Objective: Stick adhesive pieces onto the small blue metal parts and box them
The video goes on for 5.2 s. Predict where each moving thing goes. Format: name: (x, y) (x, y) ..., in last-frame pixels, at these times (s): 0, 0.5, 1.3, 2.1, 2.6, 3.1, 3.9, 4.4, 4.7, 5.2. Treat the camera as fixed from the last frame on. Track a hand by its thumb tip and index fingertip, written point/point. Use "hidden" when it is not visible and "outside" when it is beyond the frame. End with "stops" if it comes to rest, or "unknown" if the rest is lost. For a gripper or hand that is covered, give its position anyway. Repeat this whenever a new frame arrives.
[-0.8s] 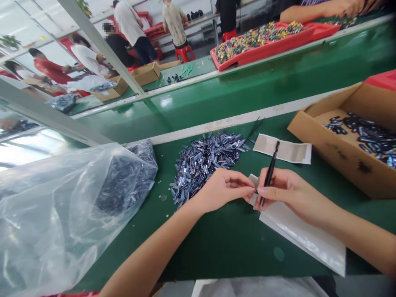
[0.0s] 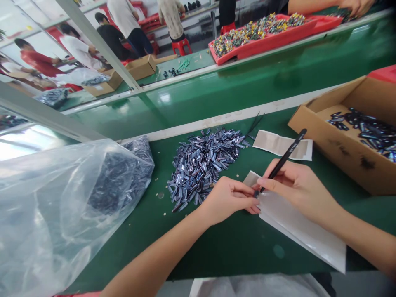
black tweezers: (282, 161) (282, 164) (282, 165) (298, 185) (284, 156) (281, 152) (281, 151) (289, 148) (291, 153) (288, 155)
small blue metal part: hidden hidden hidden hidden hidden hidden (229, 160) (235, 163) (256, 182) (257, 186)
left hand: (269, 205)/(261, 201) (267, 206)/(262, 203) (264, 206)/(260, 203) (257, 193)/(257, 193) (372, 76)/(388, 79) (255, 189)/(264, 191) (229, 161)/(233, 160) (236, 166)/(236, 169) (261, 190)/(258, 184) (267, 195)/(262, 189)
right hand: (258, 179)/(266, 185) (257, 182)/(263, 188) (256, 183)/(262, 189) (272, 185)/(274, 184) (258, 167)/(264, 170) (262, 164)/(268, 168) (260, 162)/(267, 169) (262, 161)/(269, 166) (264, 165)/(270, 171) (260, 171)/(266, 177)

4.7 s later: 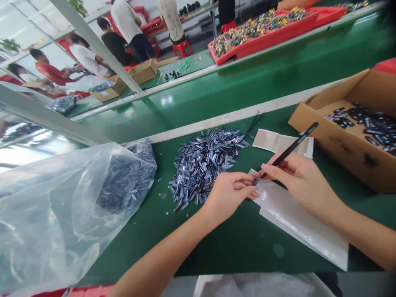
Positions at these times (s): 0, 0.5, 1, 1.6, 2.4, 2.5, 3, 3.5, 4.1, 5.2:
black tweezers: (288, 152) (285, 154) (295, 161) (275, 163) (282, 151) (285, 150) hidden hidden (283, 152) (269, 164)
small blue metal part: (255, 181) (257, 186) (257, 183) (283, 185) (335, 189) (335, 189) outside outside hidden hidden
small blue metal part: hidden hidden hidden hidden hidden hidden hidden hidden (228, 175) (251, 179)
left hand: (259, 189)/(257, 183) (265, 194)/(261, 189) (265, 190)/(263, 186) (342, 65)/(330, 102) (249, 184)/(253, 186) (252, 181)/(256, 184) unknown
right hand: (261, 165)/(267, 171) (258, 171)/(264, 176) (263, 176)/(266, 180) (258, 165)/(268, 170) (261, 163)/(266, 168) (262, 163)/(267, 167) unknown

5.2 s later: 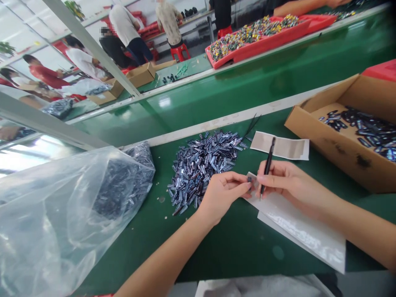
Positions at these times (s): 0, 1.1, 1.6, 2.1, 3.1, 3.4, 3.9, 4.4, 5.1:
black tweezers: (268, 167) (288, 156) (297, 191) (279, 156) (279, 156) (278, 157) (278, 156) (284, 153) (288, 154)
small blue metal part: (250, 181) (257, 189) (255, 192) hidden hidden hidden hidden hidden hidden
small blue metal part: hidden hidden hidden hidden hidden hidden (234, 170) (238, 168) (255, 181)
left hand: (257, 186)/(252, 185) (265, 197)/(260, 190) (261, 191)/(258, 188) unknown
right hand: (256, 177)/(259, 181) (257, 176)/(264, 181) (267, 191)/(270, 193) (256, 169)/(265, 174) (255, 169)/(264, 175) (256, 169)/(264, 175) (256, 170)/(264, 176) (259, 166)/(265, 171) (259, 170)/(264, 174)

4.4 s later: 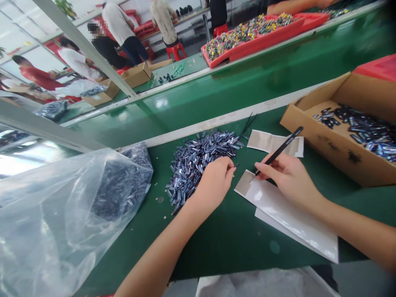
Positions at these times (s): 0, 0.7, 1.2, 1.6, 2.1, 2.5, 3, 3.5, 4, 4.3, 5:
black tweezers: (279, 151) (282, 152) (286, 164) (288, 164) (274, 161) (267, 160) (271, 157) (281, 151) (282, 153) (286, 157) (274, 156)
small blue metal part: (235, 167) (251, 179) (252, 178) (251, 175) hidden hidden hidden hidden hidden hidden hidden
small blue metal part: hidden hidden hidden hidden hidden hidden (230, 170) (247, 177) (250, 181) (251, 180) hidden
left hand: (234, 170)/(235, 173) (256, 187)/(255, 183) (256, 183)/(255, 178) (251, 176)/(251, 174) (327, 95)/(299, 120) (243, 190)/(249, 194) (229, 169)/(230, 171) (247, 181)/(250, 177) (255, 187)/(254, 183) (255, 185)/(254, 183) (280, 127)/(273, 146)
right hand: (255, 164)/(261, 169) (255, 168)/(260, 172) (258, 172)/(261, 176) (266, 167)/(269, 168) (254, 171)/(261, 175) (250, 171)/(256, 175) (251, 170)/(258, 175) (256, 163)/(260, 168) (254, 169)/(259, 174) (256, 173)/(259, 176) (253, 168)/(259, 171)

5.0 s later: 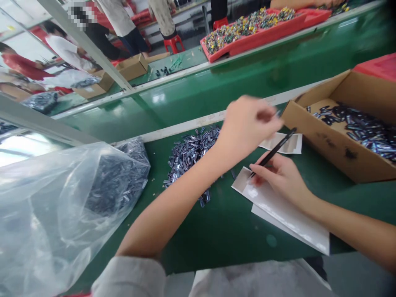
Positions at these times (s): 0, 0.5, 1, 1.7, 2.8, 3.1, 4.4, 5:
black tweezers: (273, 152) (265, 155) (267, 156) (270, 155) (281, 153) (281, 153) (267, 156) (264, 157)
small blue metal part: hidden hidden hidden (238, 171) (247, 180) (248, 180) hidden hidden
left hand: (281, 123)/(273, 141) (246, 166)/(251, 169) (238, 180)/(242, 180) (238, 174)/(236, 174) (250, 186)/(251, 183) (251, 187)/(252, 185) (270, 133)/(272, 140) (238, 191)/(242, 192)
right hand: (252, 164)/(258, 167) (248, 169)/(253, 173) (249, 168)/(255, 173) (250, 167)/(256, 171) (254, 167)/(259, 171) (253, 168)/(258, 173) (247, 171)/(254, 174) (246, 173)/(251, 177)

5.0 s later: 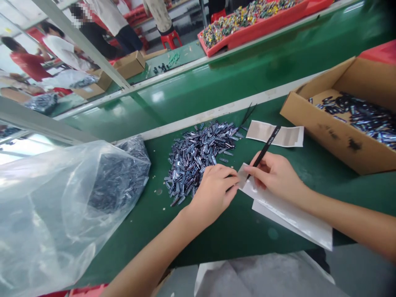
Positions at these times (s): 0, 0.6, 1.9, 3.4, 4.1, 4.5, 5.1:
black tweezers: (264, 151) (267, 150) (276, 148) (262, 155) (264, 153) (266, 151) (280, 142)
small blue metal part: hidden hidden hidden hidden hidden (224, 161) (239, 161)
left hand: (238, 185)/(242, 186) (231, 151)/(224, 156) (251, 187)/(253, 184) (252, 142)/(255, 144) (233, 177)/(236, 180) (222, 161)/(222, 164) (241, 165)/(238, 165)
right hand: (246, 167)/(251, 171) (247, 165)/(256, 169) (249, 168)/(253, 171) (244, 169)/(253, 171) (245, 168)/(252, 172) (245, 168)/(253, 171) (252, 158)/(257, 163)

